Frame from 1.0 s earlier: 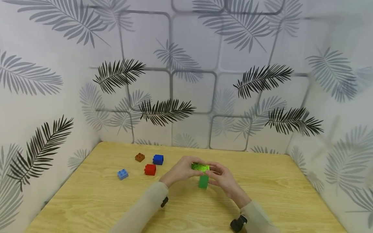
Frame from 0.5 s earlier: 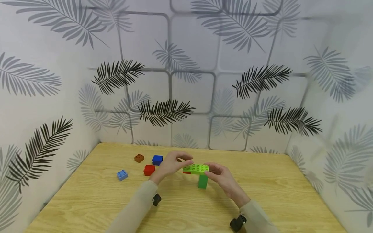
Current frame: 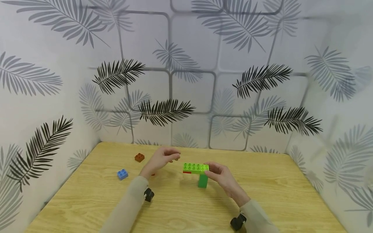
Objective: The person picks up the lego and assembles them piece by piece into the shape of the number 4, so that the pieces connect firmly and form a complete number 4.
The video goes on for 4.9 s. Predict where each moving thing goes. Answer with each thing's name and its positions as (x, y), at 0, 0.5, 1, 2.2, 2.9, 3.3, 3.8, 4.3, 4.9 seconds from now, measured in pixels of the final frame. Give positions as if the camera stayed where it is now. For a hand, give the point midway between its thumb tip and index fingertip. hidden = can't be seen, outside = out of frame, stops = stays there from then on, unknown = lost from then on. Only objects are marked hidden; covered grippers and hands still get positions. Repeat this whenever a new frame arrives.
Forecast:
dark blue lego brick: (158, 161) (158, 161) (158, 160) (168, 154) (179, 153) (185, 154) (192, 156) (200, 160) (204, 163)
left hand: (182, 151) (171, 151) (163, 155) (172, 149) (183, 148) (189, 150) (196, 151) (200, 155) (205, 157)

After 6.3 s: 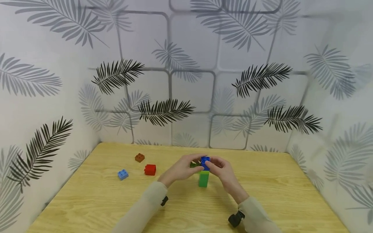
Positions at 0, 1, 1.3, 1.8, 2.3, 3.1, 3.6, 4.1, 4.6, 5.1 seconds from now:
red lego brick: (150, 170) (150, 170) (150, 170) (151, 170) (151, 168) (157, 159) (170, 155) (180, 157) (187, 161) (188, 162)
left hand: (205, 157) (172, 155) (163, 157) (159, 162) (157, 164) (164, 154) (174, 151) (184, 152) (190, 156) (191, 160)

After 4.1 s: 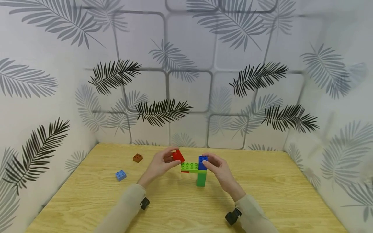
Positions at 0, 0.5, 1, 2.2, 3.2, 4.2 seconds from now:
red lego brick: (178, 157) (184, 161) stops
left hand: (182, 152) (188, 156) (189, 160) (186, 157) (157, 146) (145, 154)

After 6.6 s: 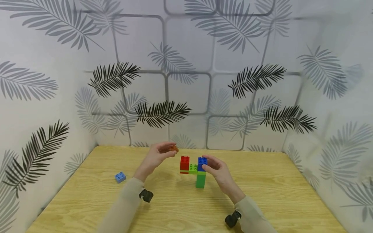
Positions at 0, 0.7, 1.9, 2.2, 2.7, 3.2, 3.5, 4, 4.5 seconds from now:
brown lego brick: (174, 149) (190, 150) (202, 157) stops
left hand: (178, 145) (191, 146) (202, 154) (203, 154) (204, 155) (203, 157) (199, 154) (189, 150) (172, 148)

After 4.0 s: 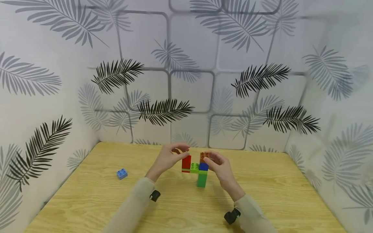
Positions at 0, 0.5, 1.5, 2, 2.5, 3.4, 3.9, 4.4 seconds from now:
light blue lego brick: (122, 173) (122, 173) (122, 173) (122, 173) (123, 173) (138, 167) (153, 158) (164, 153)
left hand: (191, 148) (174, 146) (147, 155) (136, 162) (132, 170) (147, 163) (159, 154) (169, 149)

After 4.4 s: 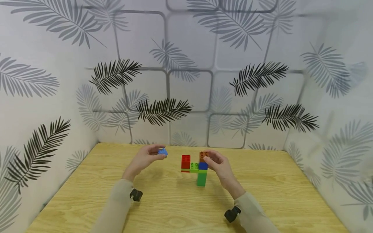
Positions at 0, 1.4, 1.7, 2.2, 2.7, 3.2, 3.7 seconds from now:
dark blue lego brick: (203, 166) (203, 166) (203, 166) (203, 166) (203, 165) (201, 161) (199, 159)
light blue lego brick: (163, 153) (185, 154) (186, 155) (186, 156) (186, 156) (184, 151) (184, 150)
left hand: (168, 148) (188, 151) (189, 152) (188, 156) (189, 155) (187, 150) (185, 150)

